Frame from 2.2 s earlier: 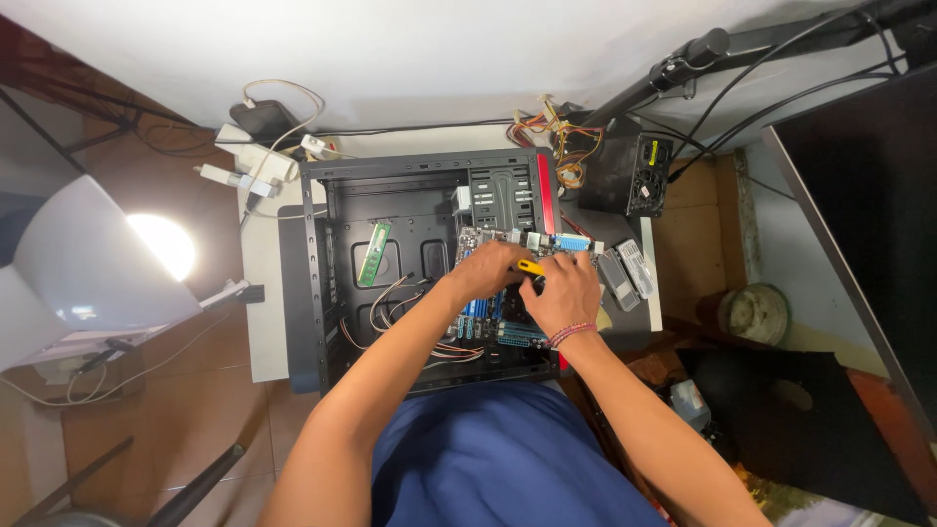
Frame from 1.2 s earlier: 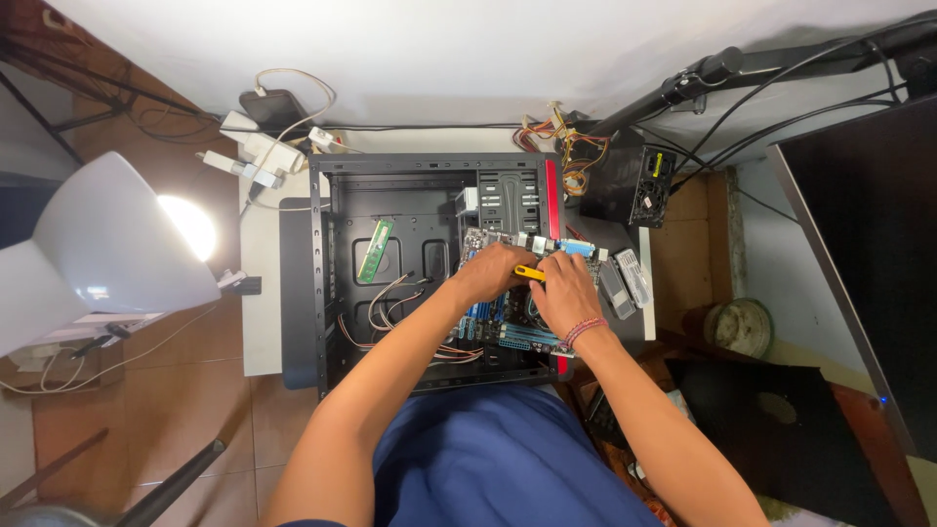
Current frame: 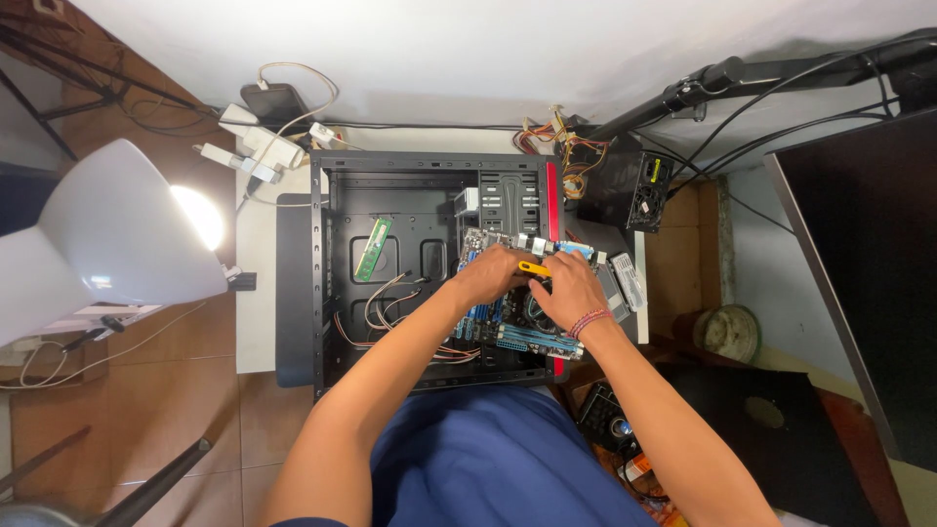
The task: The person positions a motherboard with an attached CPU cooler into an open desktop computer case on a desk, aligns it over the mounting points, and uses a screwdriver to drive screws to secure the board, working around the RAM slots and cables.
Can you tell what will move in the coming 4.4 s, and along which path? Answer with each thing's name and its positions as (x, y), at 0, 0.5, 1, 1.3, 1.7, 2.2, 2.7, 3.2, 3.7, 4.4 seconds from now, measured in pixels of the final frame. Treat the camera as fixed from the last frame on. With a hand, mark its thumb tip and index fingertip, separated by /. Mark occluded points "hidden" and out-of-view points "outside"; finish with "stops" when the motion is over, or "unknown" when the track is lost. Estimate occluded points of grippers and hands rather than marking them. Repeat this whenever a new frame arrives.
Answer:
motherboard with CPU cooler: (523, 293) (525, 296) (524, 296) (527, 295) (525, 292) (512, 300) (503, 301) (497, 304) (505, 307) (524, 307)
yellow-handled tool: (534, 269) (536, 266) (530, 269) (530, 272) (536, 269) (533, 273) (531, 274) (545, 275) (559, 280) (574, 276)
left hand: (529, 283)/(536, 267) (528, 286)/(536, 272) (525, 280)/(526, 273) (525, 282)/(528, 273) (521, 283)/(526, 271) (472, 283)/(457, 250) (448, 294)/(446, 289) (449, 304)/(445, 291) (469, 310)/(466, 296) (492, 309)/(489, 294)
right hand: (533, 285)/(546, 274) (532, 286)/(547, 284) (533, 285)/(546, 280) (532, 288)/(542, 276) (529, 284)/(544, 278) (521, 286)/(536, 277) (516, 288)/(530, 281) (529, 286)/(537, 282) (542, 287)/(549, 283) (560, 282)/(562, 277)

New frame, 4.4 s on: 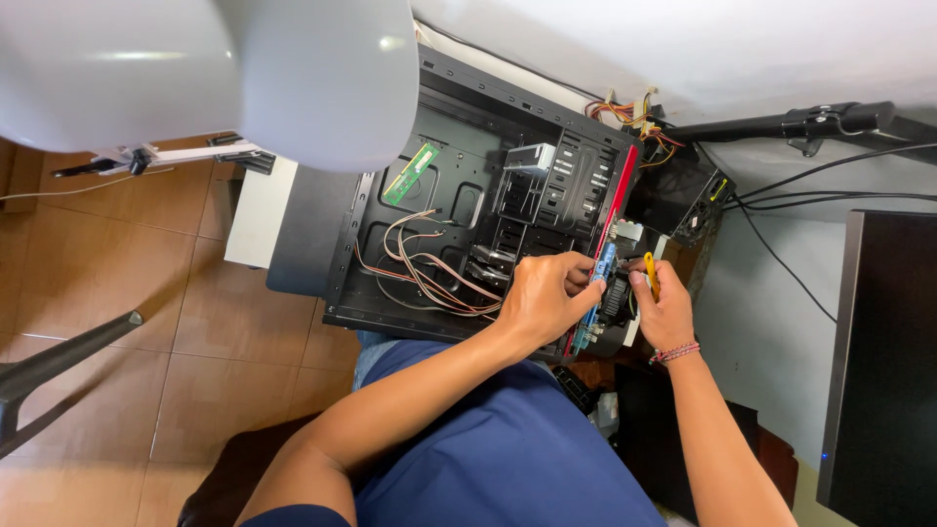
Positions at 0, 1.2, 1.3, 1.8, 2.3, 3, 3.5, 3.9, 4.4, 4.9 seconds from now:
motherboard with CPU cooler: (605, 288) (607, 287) (608, 288) (606, 288) (599, 286) (591, 280) (581, 287) (606, 290) stops
yellow-handled tool: (650, 272) (649, 269) (649, 270) (647, 270) (642, 273) (633, 274) (675, 288) (675, 297) (662, 292) (648, 287)
left hand: (602, 282)/(593, 266) (611, 287)/(601, 269) (610, 286)/(600, 268) (609, 283)/(600, 267) (591, 275)/(583, 260) (531, 252)/(525, 242) (518, 255)/(506, 239) (571, 265)/(580, 231) (609, 276)/(619, 266) (612, 277)/(612, 265)
right hand: (634, 274)/(634, 270) (632, 271)/(632, 267) (630, 270)/(632, 267) (626, 269)/(630, 266) (622, 272)/(629, 267) (629, 282)/(630, 266) (661, 293)/(684, 281) (660, 302)/(683, 291) (655, 299)/(652, 280) (643, 303)/(650, 282)

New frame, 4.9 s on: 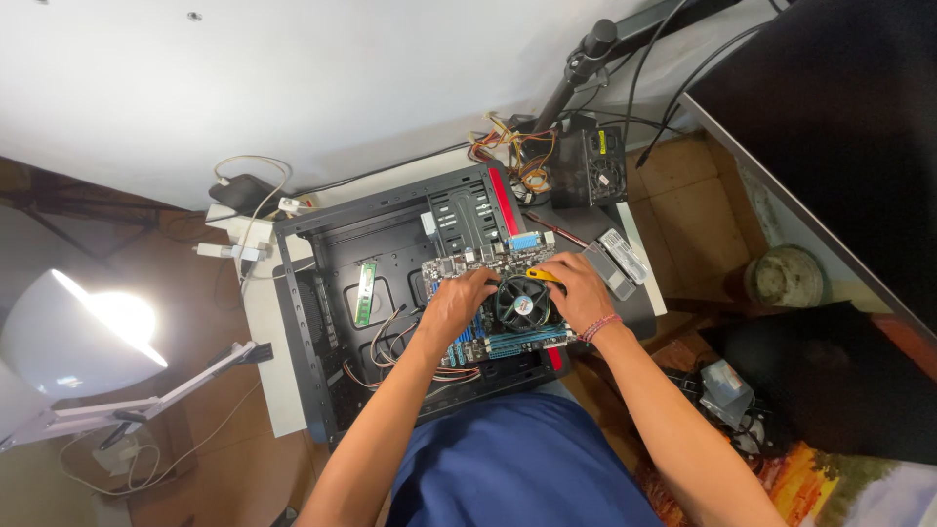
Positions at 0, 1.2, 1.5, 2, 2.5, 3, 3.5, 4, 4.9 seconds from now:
motherboard with CPU cooler: (496, 303) (504, 308) (508, 305) (518, 302) (518, 302) (516, 299) (514, 295) (522, 296) (514, 299)
yellow-handled tool: (542, 274) (555, 274) (594, 265) (597, 274) (609, 254) (580, 254) (570, 264) hidden hidden
left hand: (496, 290)/(494, 279) (500, 294)/(505, 276) (507, 299)/(508, 286) (516, 299)/(507, 296) (522, 296)/(514, 286) (562, 279)/(546, 269) (552, 275)/(543, 270) (557, 275)/(550, 273) (561, 280)/(547, 269)
right hand: (550, 289)/(537, 270) (559, 286)/(548, 268) (585, 273)/(584, 260) (590, 282)/(591, 269) (603, 260)/(587, 263) (586, 269)/(578, 257) (582, 277)/(577, 263) (571, 290)/(565, 285) (560, 280)/(552, 265)

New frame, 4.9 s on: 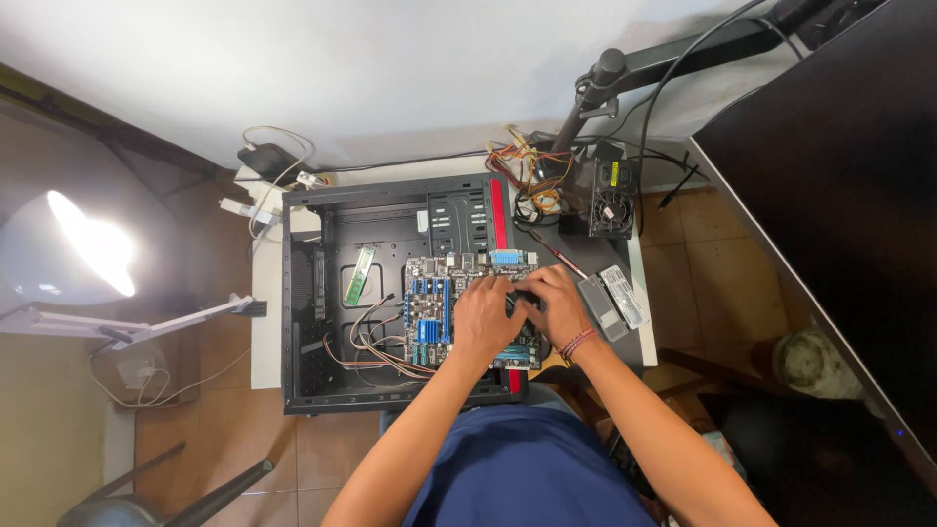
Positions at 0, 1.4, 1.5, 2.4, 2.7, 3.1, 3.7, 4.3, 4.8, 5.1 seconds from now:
left hand: (520, 304)/(508, 291) (519, 296)/(509, 290) (519, 297)/(510, 290) (518, 295)/(508, 288) (517, 300)/(503, 288) (456, 292)/(456, 285) (468, 300)/(466, 293) (462, 298)/(459, 291) (421, 310)/(392, 291) (424, 316)/(403, 297)
right hand: (523, 304)/(516, 288) (525, 299)/(518, 279) (525, 298)/(518, 279) (525, 298)/(519, 281) (526, 300)/(519, 282) (523, 303)/(512, 290) (521, 302)/(510, 289) (521, 297)/(511, 287) (541, 292)/(541, 284) (531, 308)/(547, 283)

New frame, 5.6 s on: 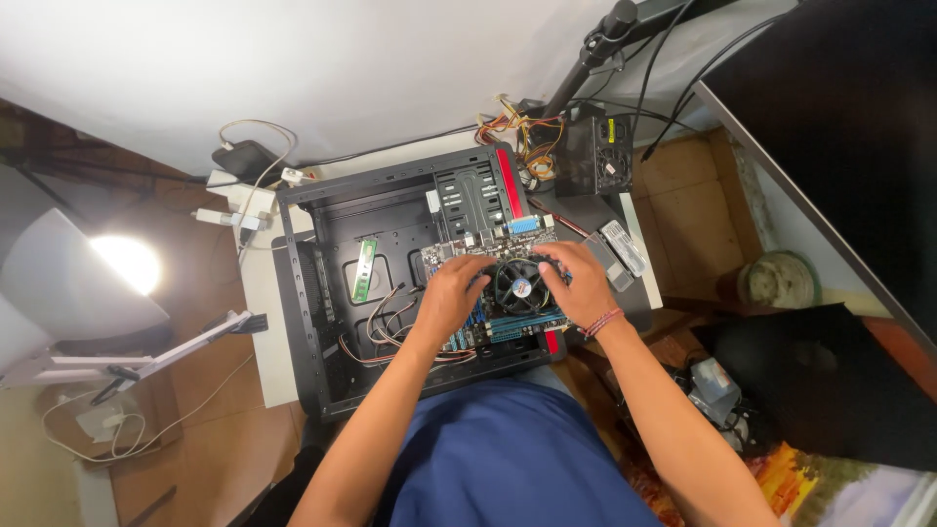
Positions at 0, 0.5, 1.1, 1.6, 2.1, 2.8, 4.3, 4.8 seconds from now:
left hand: (486, 277)/(489, 257) (498, 275)/(498, 266) stops
right hand: (543, 266)/(538, 249) (525, 290)/(527, 262) (530, 293)/(531, 266) (530, 295)/(531, 267) (531, 296)/(531, 267) (529, 297)/(531, 268) (518, 318)/(524, 266) (518, 316)/(523, 267)

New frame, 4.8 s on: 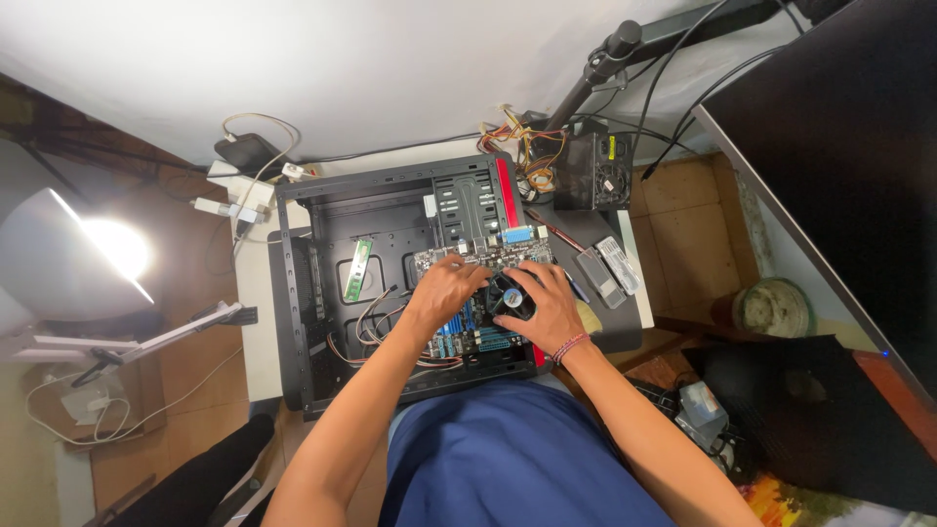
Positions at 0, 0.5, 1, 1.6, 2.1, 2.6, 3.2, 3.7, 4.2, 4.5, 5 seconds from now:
right hand: (500, 321)/(507, 272) (500, 322)/(506, 271) (499, 322)/(506, 272) (506, 310)/(517, 261) (537, 281)/(524, 271) (536, 279)/(527, 270) (534, 279)/(531, 273) (533, 281)/(531, 268) (536, 284)/(533, 274) (532, 282)/(530, 272) (534, 281)/(525, 277)

